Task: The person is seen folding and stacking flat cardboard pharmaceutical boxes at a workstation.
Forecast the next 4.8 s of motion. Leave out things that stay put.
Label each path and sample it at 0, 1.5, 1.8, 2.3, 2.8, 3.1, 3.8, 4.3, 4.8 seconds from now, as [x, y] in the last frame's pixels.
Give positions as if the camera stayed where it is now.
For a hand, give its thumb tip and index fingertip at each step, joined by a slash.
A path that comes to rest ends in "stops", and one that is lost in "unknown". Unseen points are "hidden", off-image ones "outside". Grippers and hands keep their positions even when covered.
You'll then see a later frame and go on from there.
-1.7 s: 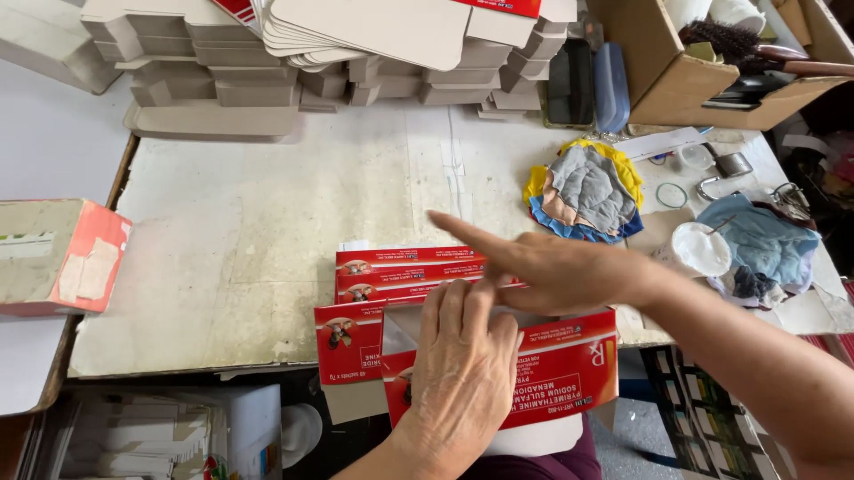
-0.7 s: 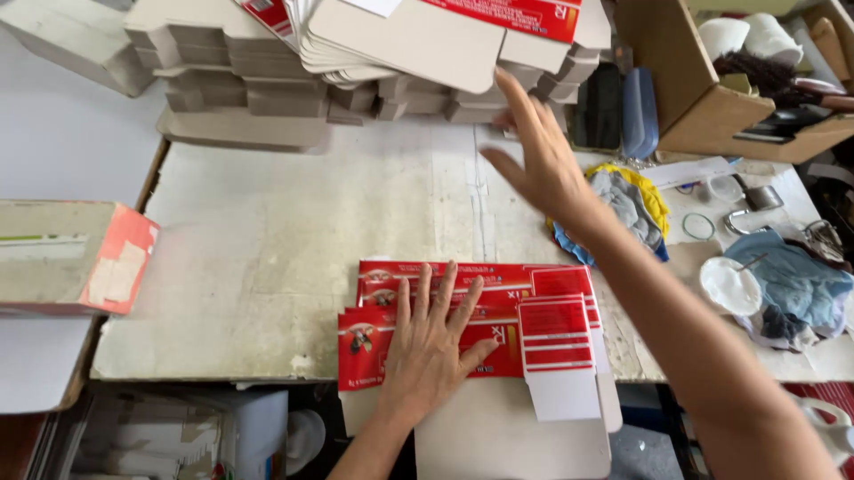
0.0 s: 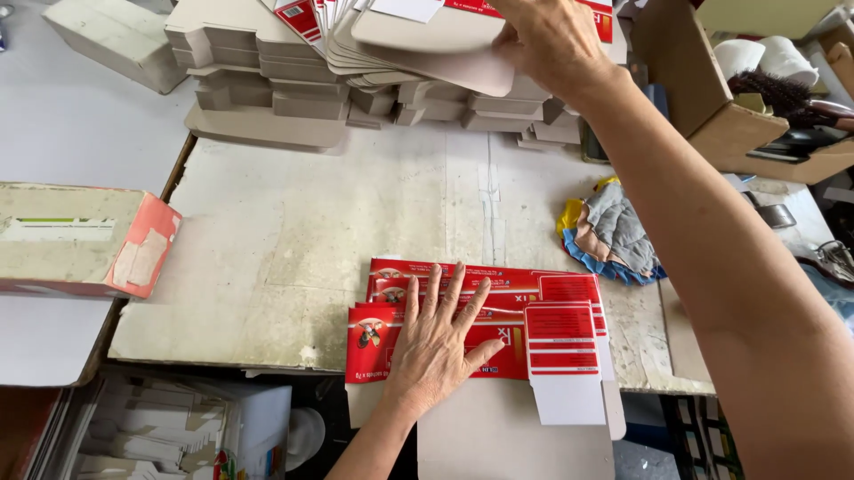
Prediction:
red and white medicine carton: [460, 24] [538, 371] [482, 375] [470, 349] [496, 339] [484, 344] [489, 339] stops
left hand: [504, 347]/[487, 280] [406, 309]/[423, 286] [370, 292]/[400, 294] [390, 305]/[339, 247] [455, 353]/[389, 284] [452, 352]/[402, 284] [452, 355]/[404, 288] [453, 352]/[405, 308] [461, 355]/[406, 322]
right hand: [503, 32]/outside [678, 330]/[706, 237] [589, 316]/[633, 246] [532, 314]/[573, 255] [578, 299]/[636, 246] [677, 292]/[673, 266] [640, 294]/[612, 279] [632, 280]/[628, 264] [474, 329]/[427, 300]

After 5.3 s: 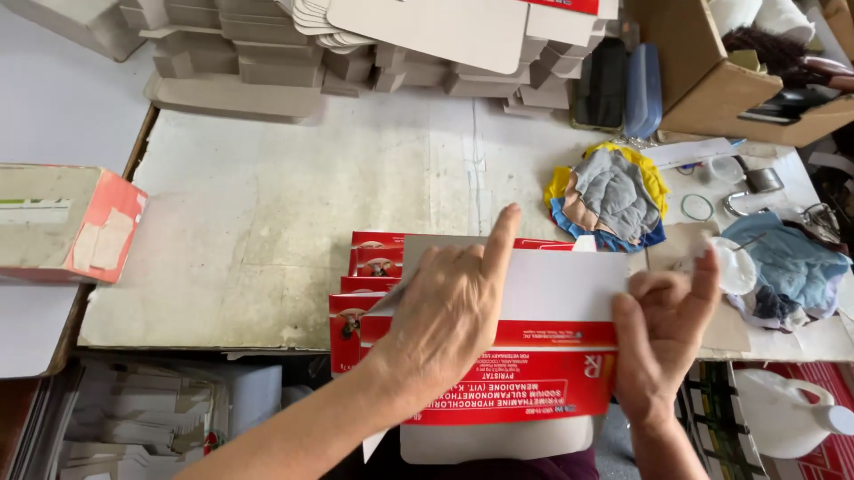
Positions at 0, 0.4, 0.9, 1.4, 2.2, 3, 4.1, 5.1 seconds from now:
red and white medicine carton: [507, 353] [513, 371] [522, 366] [536, 355] [460, 281] [374, 313] stops
red and white medicine carton: [447, 20] [447, 20] [447, 20] [447, 20] [447, 20] outside [594, 299] [456, 309]
left hand: [486, 264]/[508, 198] [513, 360]/[492, 354] [544, 341]/[525, 344] [555, 315]/[532, 311] [454, 262]/[449, 224] [459, 280]/[458, 239] [428, 258]/[414, 212] [385, 273]/[352, 223]
right hand: [624, 298]/[719, 244] [551, 347]/[541, 224] [496, 296]/[453, 212] [521, 306]/[477, 222] [542, 235]/[548, 190] [534, 37]/outside [739, 274]/[841, 165] [537, 282]/[589, 221]

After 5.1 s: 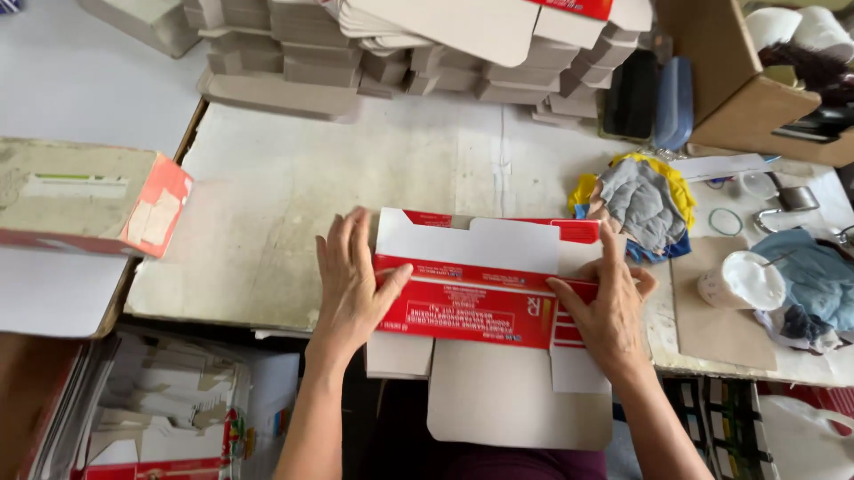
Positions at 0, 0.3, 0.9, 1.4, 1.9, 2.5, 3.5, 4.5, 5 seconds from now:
red and white medicine carton: [474, 304] [475, 302] [498, 307] [484, 307] [492, 309] [508, 304] [498, 347] [545, 370] [475, 313]
left hand: [407, 266]/[378, 218] [411, 254]/[363, 186] [473, 319]/[425, 248] [469, 323]/[422, 253] [470, 329]/[423, 257] [476, 328]/[423, 291] [511, 290]/[505, 278] [562, 334]/[533, 330] [487, 280]/[496, 245]
right hand: [555, 284]/[609, 225] [546, 281]/[598, 221] [620, 271]/[653, 225] [729, 280]/[725, 250] [670, 270]/[635, 253] [460, 281]/[424, 237] [568, 359]/[565, 249] [591, 301]/[575, 210] [576, 251]/[592, 206]

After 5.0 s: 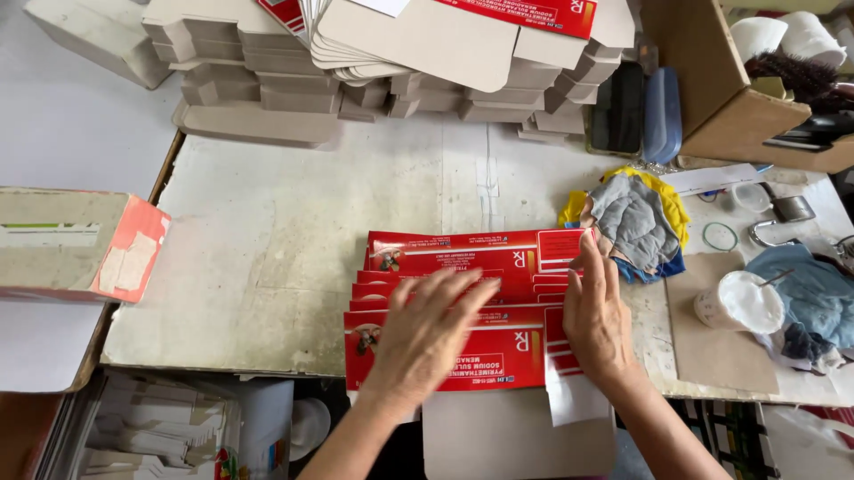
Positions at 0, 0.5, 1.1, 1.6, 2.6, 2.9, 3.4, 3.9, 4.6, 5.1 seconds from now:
red and white medicine carton: [454, 24] [454, 24] [433, 19] [488, 306] [587, 393] [501, 397] [471, 358] [485, 357] [489, 352] [497, 355]
left hand: [478, 316]/[486, 279] [514, 349]/[501, 282] [506, 341]/[493, 276] [503, 340]/[487, 278] [418, 307]/[430, 301] [392, 328]/[413, 286] [387, 315]/[323, 275] [458, 372]/[391, 300] [464, 372]/[412, 301] [463, 372]/[415, 304]
right hand: [571, 280]/[586, 234] [461, 97]/outside [502, 5]/[514, 2] [572, 314]/[488, 298] [730, 312]/[745, 243] [579, 323]/[621, 255] [536, 321]/[577, 261] [557, 321]/[617, 260] [788, 329]/[753, 300] [677, 314]/[640, 303]

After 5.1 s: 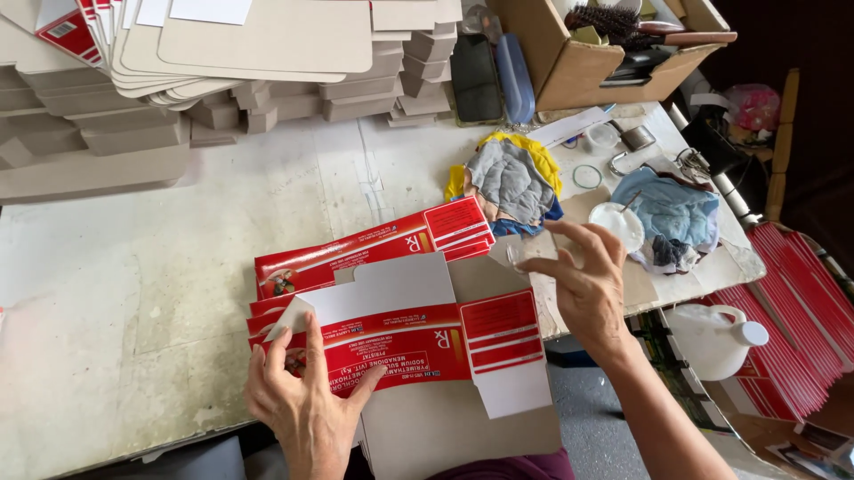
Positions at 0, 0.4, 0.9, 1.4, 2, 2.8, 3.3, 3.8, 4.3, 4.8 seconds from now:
red and white medicine carton: [403, 347] [400, 353] [407, 348] [406, 386] [447, 411] [390, 368] [388, 354] stops
red and white medicine carton: [274, 24] [274, 24] [274, 24] [274, 24] [274, 24] [274, 24] [274, 24] [260, 58] [293, 62] [293, 62]
stack of folded red cartons: [374, 248] [374, 248] [374, 248] [374, 248] [374, 248] [374, 248] [374, 248] [374, 248] [374, 248] [363, 268]
left hand: [383, 373]/[311, 322] [376, 371]/[304, 352] [384, 374]/[311, 359] [372, 317]/[374, 259] [452, 393]/[424, 395] [354, 336]/[338, 331] [424, 343]/[393, 285] [424, 345]/[391, 285] [419, 353]/[381, 298] [310, 334]/[194, 300]
right hand: [551, 257]/[518, 257] [524, 255]/[505, 250] [369, 359]/[309, 339] [516, 303]/[578, 233] [435, 343]/[383, 224] [474, 273]/[480, 214] [331, 107]/outside [340, 37]/[344, 32] [369, 202]/[323, 162] [406, 287]/[387, 249]

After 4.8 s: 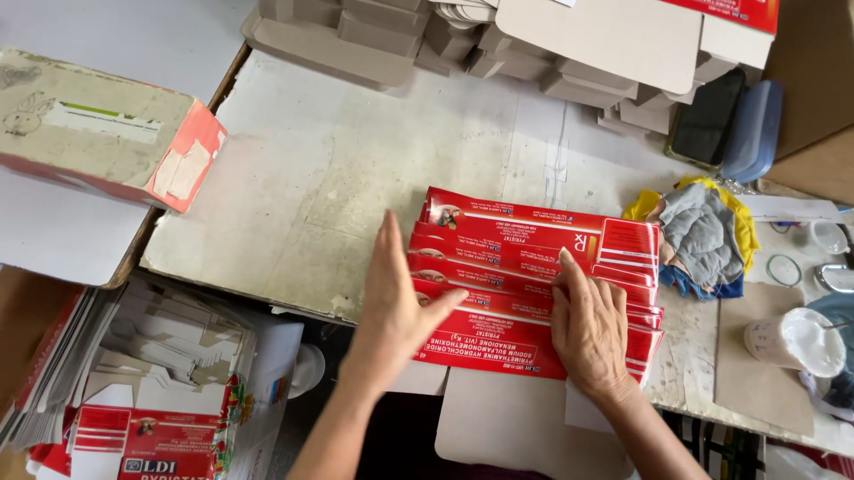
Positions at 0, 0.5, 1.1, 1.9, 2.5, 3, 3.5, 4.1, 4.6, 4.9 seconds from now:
red and white medicine carton: [514, 344] [530, 345] [524, 344] [510, 351] [506, 367] [509, 366] [515, 353] [511, 310] stops
red and white medicine carton: [621, 29] [621, 29] [621, 29] [621, 29] [621, 29] [621, 29] [621, 29] [621, 29] [634, 107] [557, 295]
stack of folded red cartons: [531, 253] [540, 249] [530, 252] [520, 273] [514, 284] [520, 284] [532, 278] [527, 260] stops
left hand: [459, 288]/[386, 208] [460, 290]/[415, 224] [459, 296]/[413, 237] [418, 338]/[381, 279] [414, 362]/[401, 324] [413, 366]/[379, 302] [429, 352]/[408, 286] [533, 291]/[527, 240] [534, 297]/[542, 245] [517, 292]/[510, 239]
right hand: [559, 291]/[569, 248] [558, 251]/[591, 180] [547, 271]/[564, 194] [528, 320]/[546, 223] [533, 337]/[555, 228] [531, 341]/[559, 226] [548, 325]/[569, 216] [565, 178]/[597, 107] [661, 203]/[627, 142] [701, 307]/[816, 239]

